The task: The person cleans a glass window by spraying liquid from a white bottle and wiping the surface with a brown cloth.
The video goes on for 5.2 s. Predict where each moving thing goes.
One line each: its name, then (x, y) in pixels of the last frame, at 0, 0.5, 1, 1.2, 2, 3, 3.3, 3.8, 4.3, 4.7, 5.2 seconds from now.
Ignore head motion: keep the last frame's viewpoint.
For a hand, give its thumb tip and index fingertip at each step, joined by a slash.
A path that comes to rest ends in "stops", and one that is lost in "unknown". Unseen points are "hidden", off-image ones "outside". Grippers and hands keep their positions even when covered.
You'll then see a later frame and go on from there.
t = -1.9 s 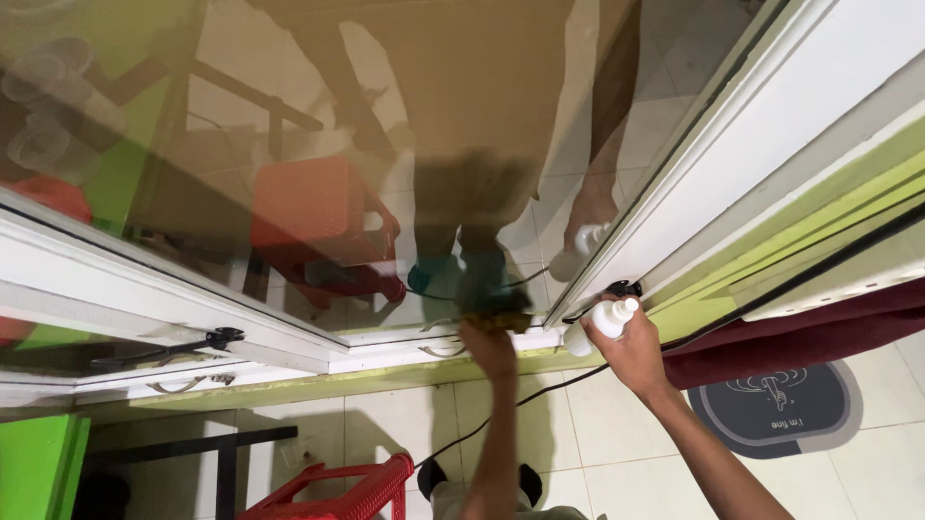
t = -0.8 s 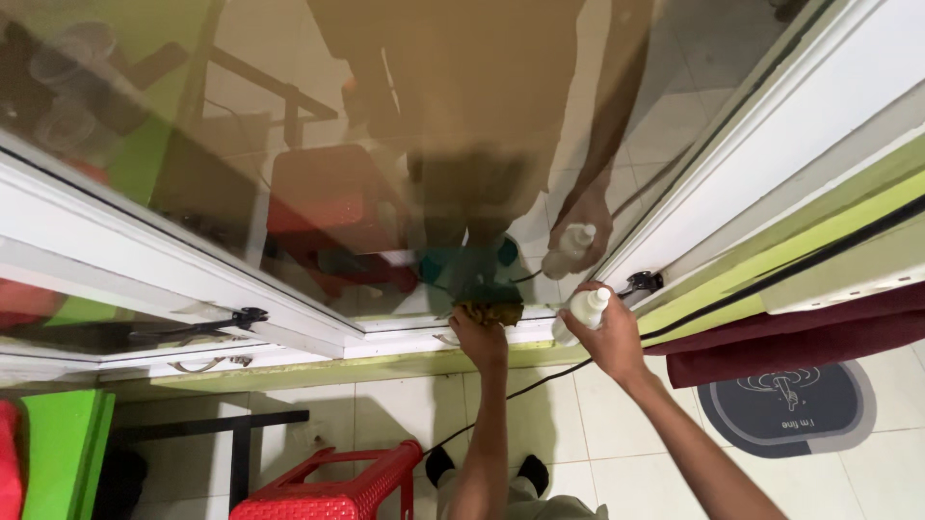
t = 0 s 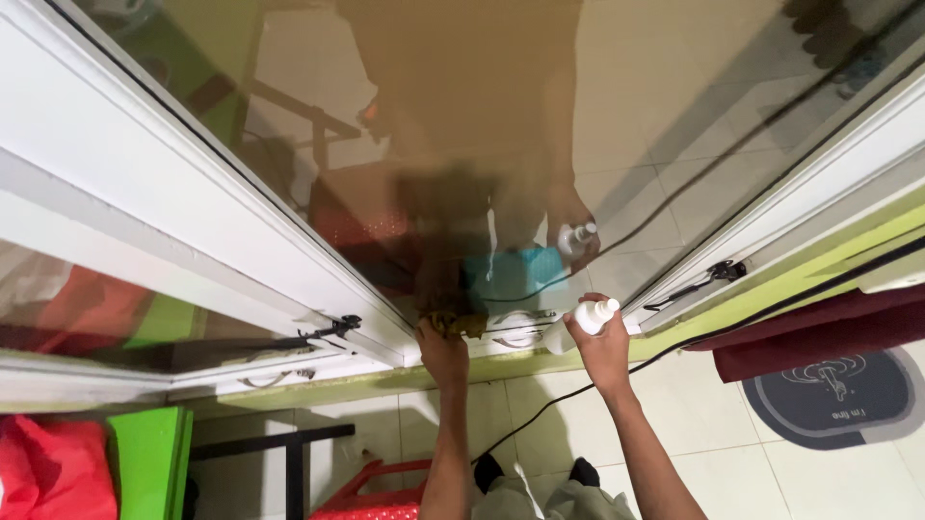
olive-brown cloth: (455, 324) (474, 324) (456, 319) (473, 322) (489, 321) (453, 319) (435, 325) (448, 323) (489, 316) (455, 320) (466, 318)
white spray bottle: (585, 319) (560, 319) (568, 323) (569, 323) (573, 312) (571, 309) (577, 316) (569, 318) (571, 320) (568, 322) (561, 323)
left hand: (455, 330)/(434, 318) (476, 329)/(453, 322) (452, 329)/(427, 314) (468, 333)/(446, 318) (485, 331)/(461, 318) (455, 330)/(430, 314) (438, 332)/(412, 322) (456, 327)/(422, 314) (486, 323)/(463, 310) (455, 327)/(425, 312) (468, 332)/(444, 315)
right hand: (566, 316)/(584, 299) (539, 316)/(558, 301) (551, 319)/(572, 301) (551, 321)/(571, 303) (554, 311)/(570, 292) (552, 308)/(569, 288) (558, 314)/(576, 295) (550, 317)/(567, 298) (554, 318)/(570, 298) (552, 319)/(568, 298) (543, 324)/(561, 303)

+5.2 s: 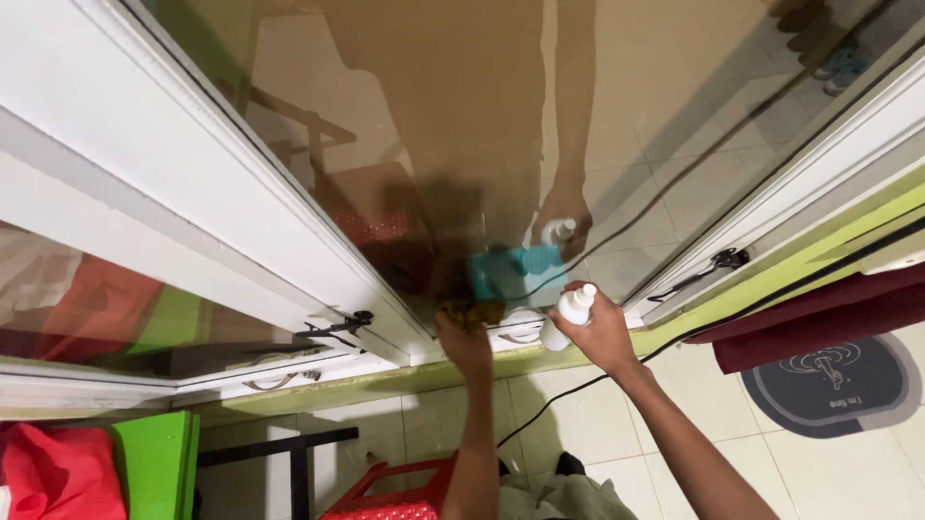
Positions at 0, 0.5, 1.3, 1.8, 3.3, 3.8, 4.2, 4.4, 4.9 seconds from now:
olive-brown cloth: (473, 312) (456, 314) (461, 319) (453, 317) (541, 313) (485, 319) (617, 290) (599, 291) (515, 319)
white spray bottle: (569, 312) (579, 308) (575, 327) (588, 328) (658, 306) (675, 300) stops
left hand: (475, 325)/(450, 310) (459, 323)/(431, 312) (465, 322)/(440, 309) (456, 322)/(431, 318) (551, 316)/(520, 302) (490, 323)/(463, 311) (626, 295)/(598, 283) (607, 299)/(579, 286) (515, 323)/(487, 310)
right hand: (552, 314)/(568, 292) (561, 305)/(577, 284) (559, 321)/(581, 304) (573, 323)/(595, 308) (642, 306)/(654, 280) (658, 301)/(670, 279) (670, 301)/(684, 276) (666, 301)/(682, 277) (663, 297)/(675, 276)

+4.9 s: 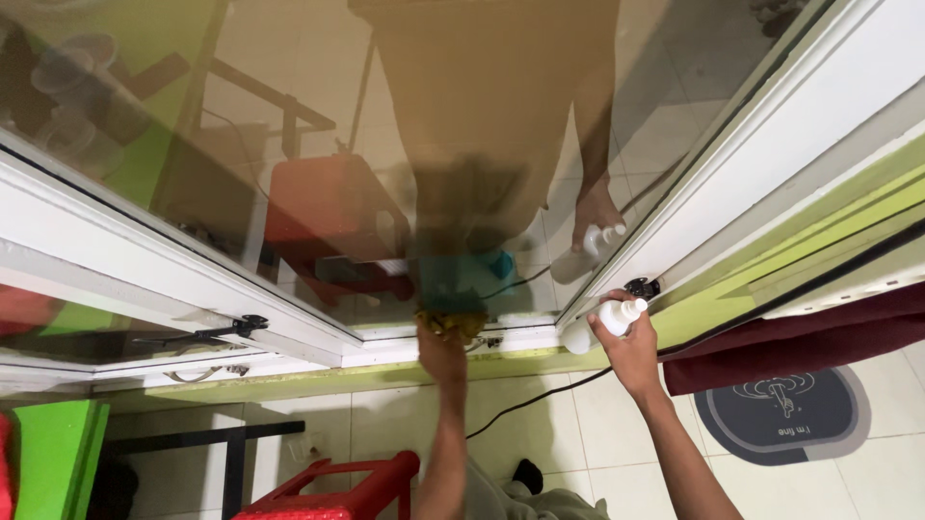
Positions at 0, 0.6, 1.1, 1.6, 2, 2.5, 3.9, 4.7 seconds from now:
olive-brown cloth: (452, 324) (503, 320) (396, 327) (449, 317) (397, 318) (420, 314) (378, 362) (345, 345)
white spray bottle: (608, 321) (584, 325) (537, 327) (489, 323) (500, 327) (489, 330) (440, 368) (451, 379)
left hand: (452, 328)/(424, 312) (493, 321)/(475, 308) (392, 340)/(363, 325) (445, 318)/(419, 295) (395, 325)/(378, 311) (419, 321)/(392, 305) (349, 363)/(372, 341) (318, 348)/(341, 325)
right hand: (592, 317)/(609, 296) (568, 324)/(582, 302) (520, 328)/(535, 307) (473, 322)/(491, 301) (485, 321)/(505, 306) (476, 323)/(498, 305) (413, 370)/(453, 328) (425, 375)/(444, 308)

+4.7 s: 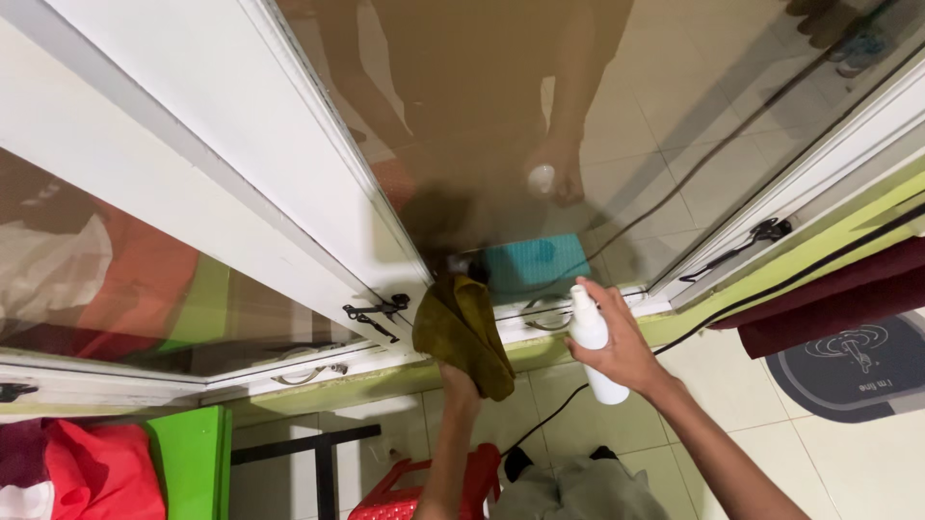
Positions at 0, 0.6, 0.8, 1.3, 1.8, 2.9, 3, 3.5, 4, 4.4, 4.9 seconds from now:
olive-brown cloth: (461, 332) (456, 350) (444, 350) (445, 349) (448, 349) (460, 336) (466, 332) (469, 316) (615, 282) (556, 291) (540, 294)
white spray bottle: (596, 344) (559, 343) (561, 340) (562, 341) (590, 335) (678, 331) (681, 331) (715, 308) (719, 301) (731, 283) (750, 281)
left hand: (440, 336)/(452, 315) (444, 351)/(446, 332) (433, 355)/(433, 338) (437, 353)/(439, 339) (444, 351)/(446, 338) (464, 336)/(445, 335) (465, 329)/(439, 331) (473, 304)/(448, 307) (631, 297)/(594, 277) (557, 303)/(530, 279) (557, 291)/(521, 290)
right hand: (567, 344)/(578, 277) (538, 332)/(548, 287) (542, 329)/(553, 288) (542, 332)/(554, 289) (575, 321)/(594, 282) (670, 305)/(722, 279) (669, 309)/(717, 279) (694, 292)/(738, 256) (695, 288)/(734, 247) (707, 284)/(751, 242) (731, 280)/(785, 242)

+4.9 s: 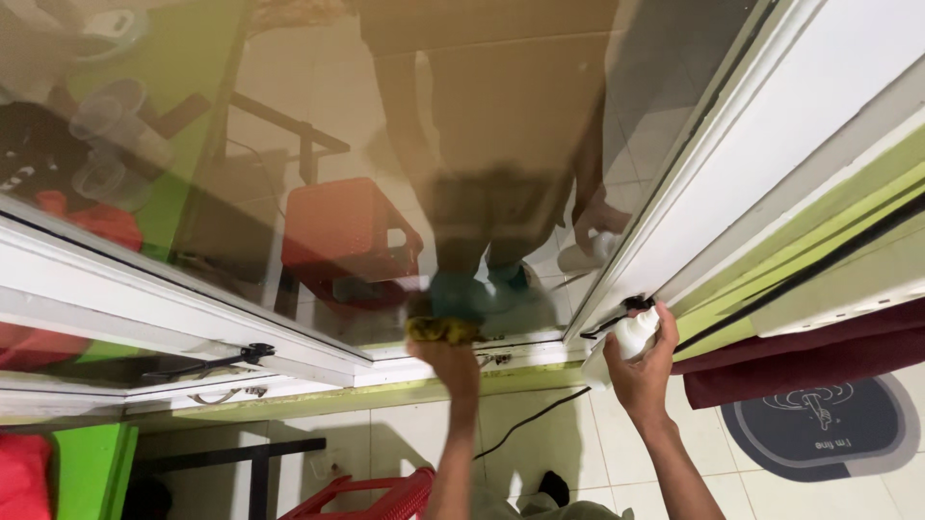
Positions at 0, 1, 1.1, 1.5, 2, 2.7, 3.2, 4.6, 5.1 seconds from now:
olive-brown cloth: (442, 329) (487, 315) (454, 321) (502, 305) (508, 307) (431, 309) (551, 298) (392, 314) (423, 306)
white spray bottle: (626, 341) (613, 335) (613, 334) (612, 333) (609, 336) (609, 340) (608, 344) (490, 349) (486, 345)
left hand: (460, 327)/(423, 324) (499, 323)/(461, 316) (468, 325)/(435, 311) (523, 308)/(484, 304) (513, 318)/(486, 301) (449, 306)/(409, 308) (561, 310)/(528, 294) (400, 326)/(364, 314) (432, 317)/(392, 308)
right hand: (610, 337)/(660, 305) (597, 334)/(627, 293) (596, 332)/(626, 289) (594, 331)/(622, 285) (593, 332)/(619, 286) (595, 334)/(618, 288) (596, 339)/(619, 290) (478, 346)/(518, 293) (480, 332)/(538, 283)

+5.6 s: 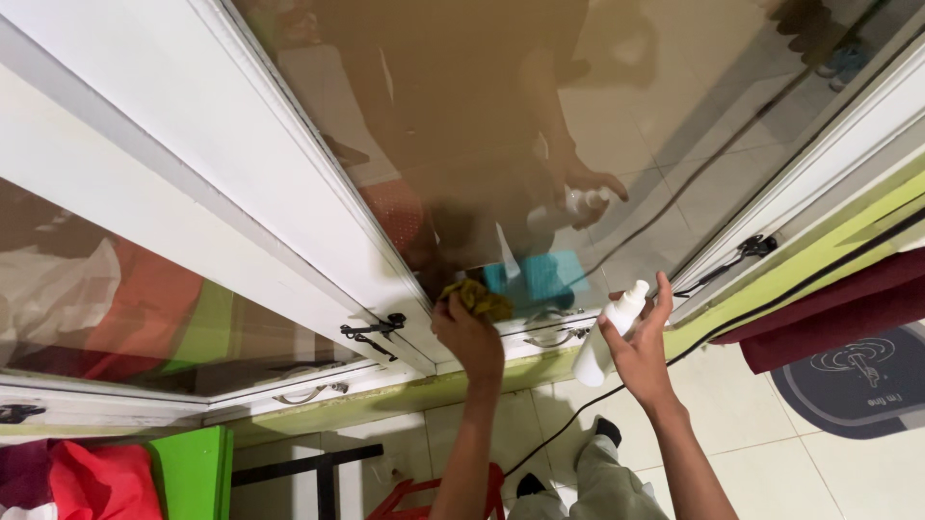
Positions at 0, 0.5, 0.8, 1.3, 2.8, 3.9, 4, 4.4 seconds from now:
olive-brown cloth: (477, 300) (532, 284) (520, 296) (474, 318) (559, 299) (533, 293) (529, 294) (562, 284)
white spray bottle: (610, 332) (611, 333) (617, 332) (621, 336) (710, 317) (739, 308) (738, 307) (713, 298)
left hand: (477, 314)/(452, 293) (538, 295)/(504, 283) (524, 301)/(494, 291) (469, 321)/(460, 316) (560, 303)/(542, 302) (535, 309)/(514, 304) (533, 308)/(511, 300) (566, 290)/(546, 291)
right hand: (603, 320)/(662, 275) (606, 320)/(663, 275) (612, 317)/(668, 273) (620, 316)/(678, 277) (702, 304)/(742, 261) (731, 293)/(750, 249) (729, 293)/(749, 250) (702, 288)/(730, 238)

